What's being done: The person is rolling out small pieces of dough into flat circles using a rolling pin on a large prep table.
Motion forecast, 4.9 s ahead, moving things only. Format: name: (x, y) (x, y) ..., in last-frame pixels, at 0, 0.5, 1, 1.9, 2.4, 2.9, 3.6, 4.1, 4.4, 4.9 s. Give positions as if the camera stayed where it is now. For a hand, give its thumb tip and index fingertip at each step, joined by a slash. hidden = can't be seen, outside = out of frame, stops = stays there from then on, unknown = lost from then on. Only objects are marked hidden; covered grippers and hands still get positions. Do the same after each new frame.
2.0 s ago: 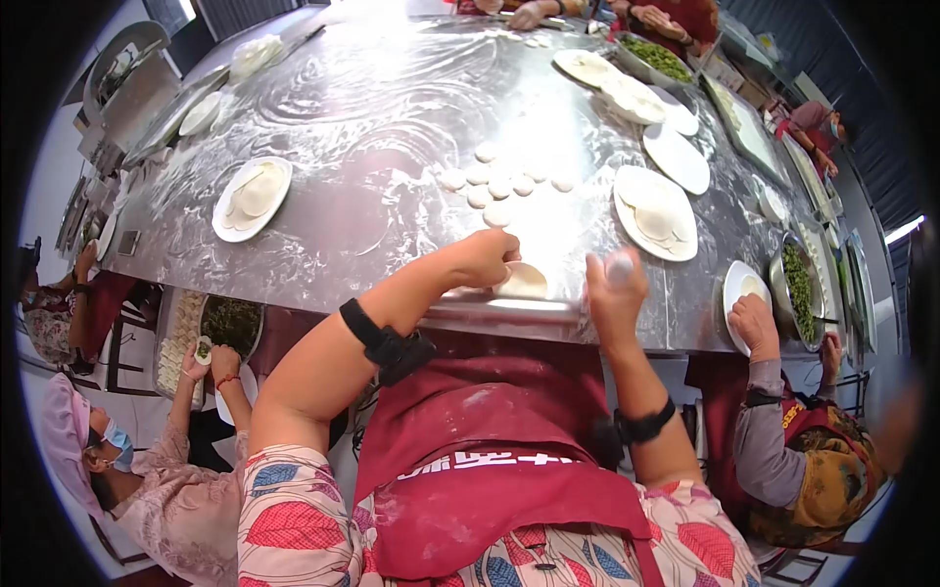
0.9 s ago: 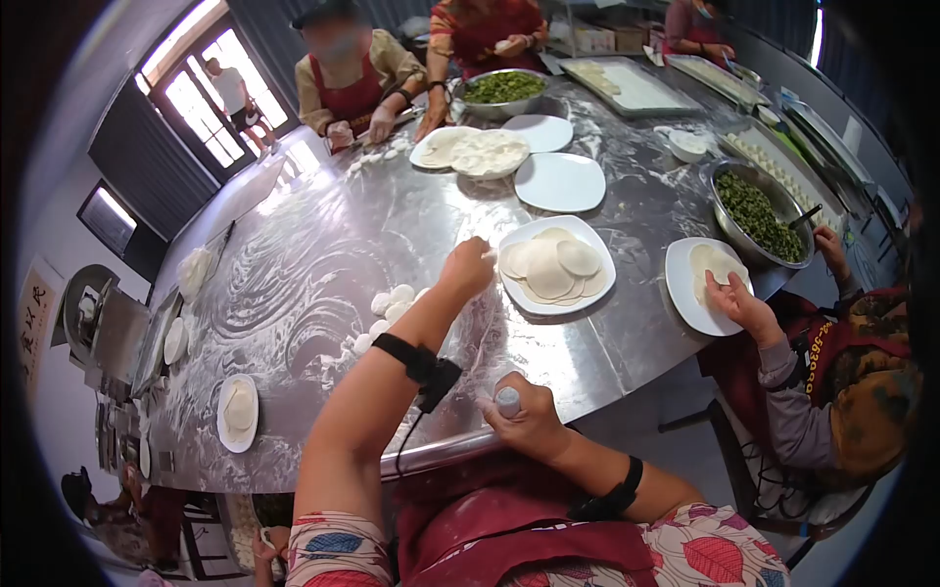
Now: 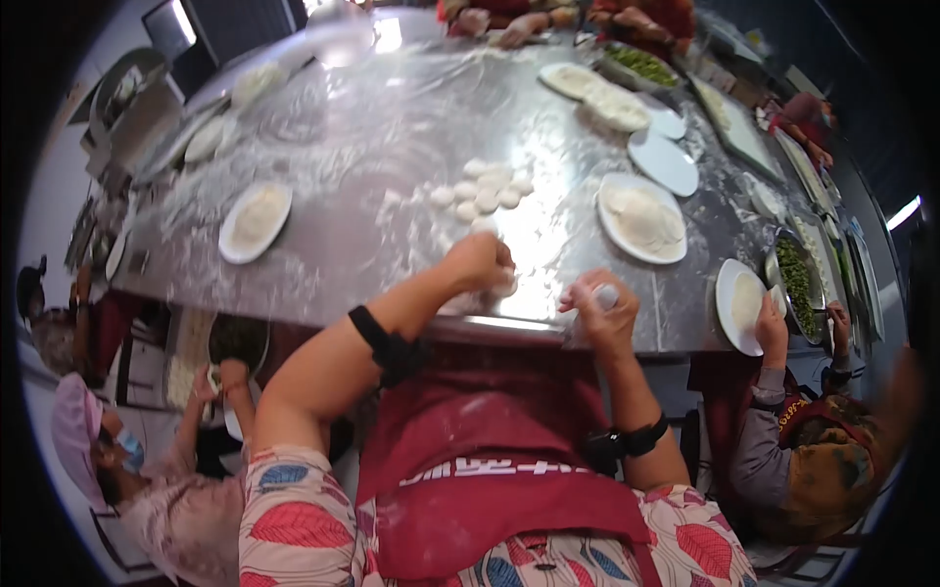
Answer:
steel rolling pin with upright handle: (507, 329) (498, 322) (500, 314) (495, 306) (494, 298) (495, 292) (501, 314) (523, 318) (521, 316) (494, 328)
round piece of dough: (496, 289) (498, 285) (506, 292) (508, 283) (514, 276) (512, 269) (513, 291) (635, 223) (651, 220) (651, 220)
left hand: (507, 281)/(506, 274) (487, 276)/(485, 271) (489, 284)/(491, 277) (493, 278)/(497, 277) (509, 274)/(501, 273) (508, 268)/(502, 264) (505, 283)/(498, 279) (638, 202)/(635, 200) (526, 192)/(526, 184) (542, 199)/(541, 191)
right hand: (575, 282)/(579, 289) (570, 261)/(583, 268) (571, 252)/(583, 254) (567, 248)/(584, 244) (563, 228)/(580, 220) (560, 226)/(576, 222) (570, 259)/(589, 254) (572, 286)/(592, 282) stops

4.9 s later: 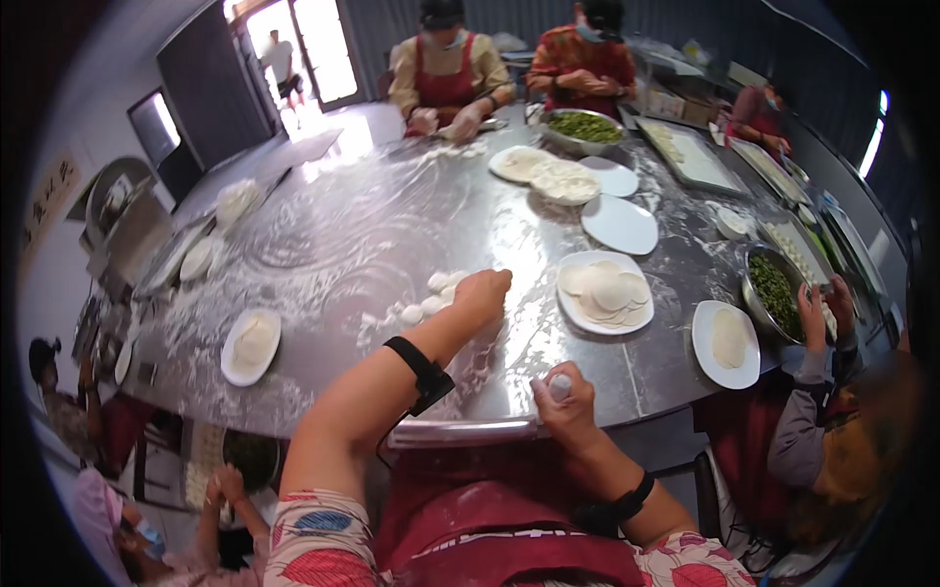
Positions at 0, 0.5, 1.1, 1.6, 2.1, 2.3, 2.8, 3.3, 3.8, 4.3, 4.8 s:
steel rolling pin with upright handle: (467, 433) (473, 416) (478, 396) (475, 401) (475, 414) (472, 406) (473, 399) (471, 398) (465, 394) (478, 424) (487, 419)
round piece of dough: hidden (480, 387) (492, 376) (485, 381) (487, 386) (491, 381) (492, 372) (494, 368) (491, 389) (545, 340) (611, 292)
left hand: (501, 301)/(499, 293) (467, 381)/(468, 371) (482, 376)/(480, 373) (474, 378)/(473, 375) (473, 380)/(473, 375) (473, 382)/(473, 379) (476, 377)/(470, 378) (481, 378)/(478, 372) (472, 367)/(466, 368) (555, 328)/(553, 320) (467, 291)/(470, 278)
right hand: (531, 385)/(548, 382) (527, 352)/(540, 353) (521, 326)/(536, 325) (524, 329)/(538, 325) (533, 349)/(546, 344) (525, 338)/(540, 333) (520, 324)/(534, 317) (516, 323)/(530, 314) (510, 312)/(524, 309) (533, 395)/(551, 387) (531, 390)/(550, 379)

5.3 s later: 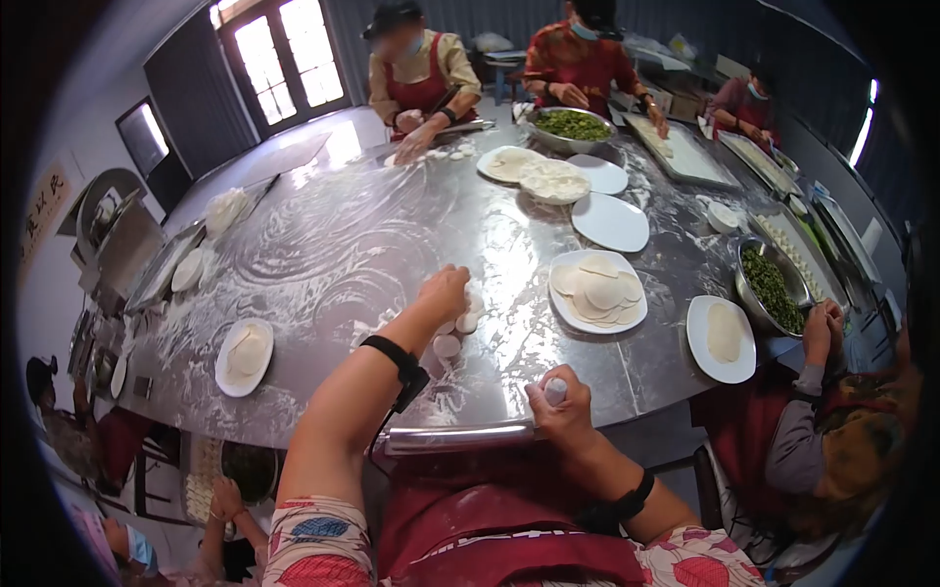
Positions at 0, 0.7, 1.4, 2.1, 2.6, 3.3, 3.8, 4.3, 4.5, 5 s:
steel rolling pin with upright handle: (461, 437) (466, 435) (473, 399) (486, 424) (491, 425) (471, 400) (471, 408) (472, 418) (470, 424) (468, 441)
round piece of dough: hidden (474, 381) (483, 381) (491, 381) (500, 383) (483, 379) (485, 379) (483, 387) (482, 392) (480, 396)
left hand: (463, 302)/(463, 290) (466, 379)/(469, 370) (465, 386)/(466, 383) (463, 393)/(463, 391) (471, 391)/(471, 388) (475, 377)/(474, 376) (477, 381)/(470, 380) (473, 385)/(470, 379) (461, 391)/(466, 387) (474, 386)/(470, 381)
right hand: (526, 389)/(542, 387) (530, 380)/(543, 381) (511, 330)/(521, 326) (530, 360)/(541, 361) (530, 358)/(539, 365) (509, 323)/(522, 319) (515, 332)/(531, 329) (525, 352)/(539, 349) (526, 361)/(542, 358) (531, 392)/(547, 391)

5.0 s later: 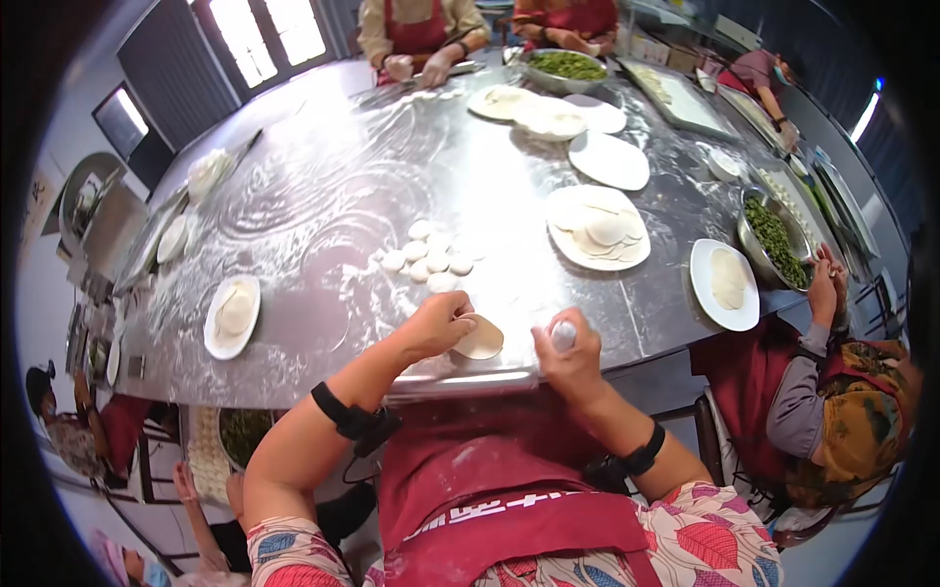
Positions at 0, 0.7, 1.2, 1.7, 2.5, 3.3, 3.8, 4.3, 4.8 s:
steel rolling pin with upright handle: (467, 384) (473, 382) (473, 375) (470, 344) (463, 343) (465, 356) (463, 343) stops
round piece of dough: (477, 338) (601, 228) stops
round piece of dough: hidden hidden (443, 281) (467, 328) (467, 323) (479, 327) stops
left hand: (471, 326)/(467, 321) (452, 212)/(451, 208) (450, 284)/(429, 276) (469, 327)/(466, 323) (461, 323)/(461, 316) (466, 327)/(463, 324) (468, 318)/(464, 319) stops
right hand: (533, 329)/(551, 328) (533, 346)/(552, 337) (527, 308)/(544, 310) (514, 270)/(529, 266) (511, 259)/(525, 257) (515, 273)/(532, 268) (503, 257)/(519, 249) (503, 256)/(517, 249) (508, 258)/(525, 252)

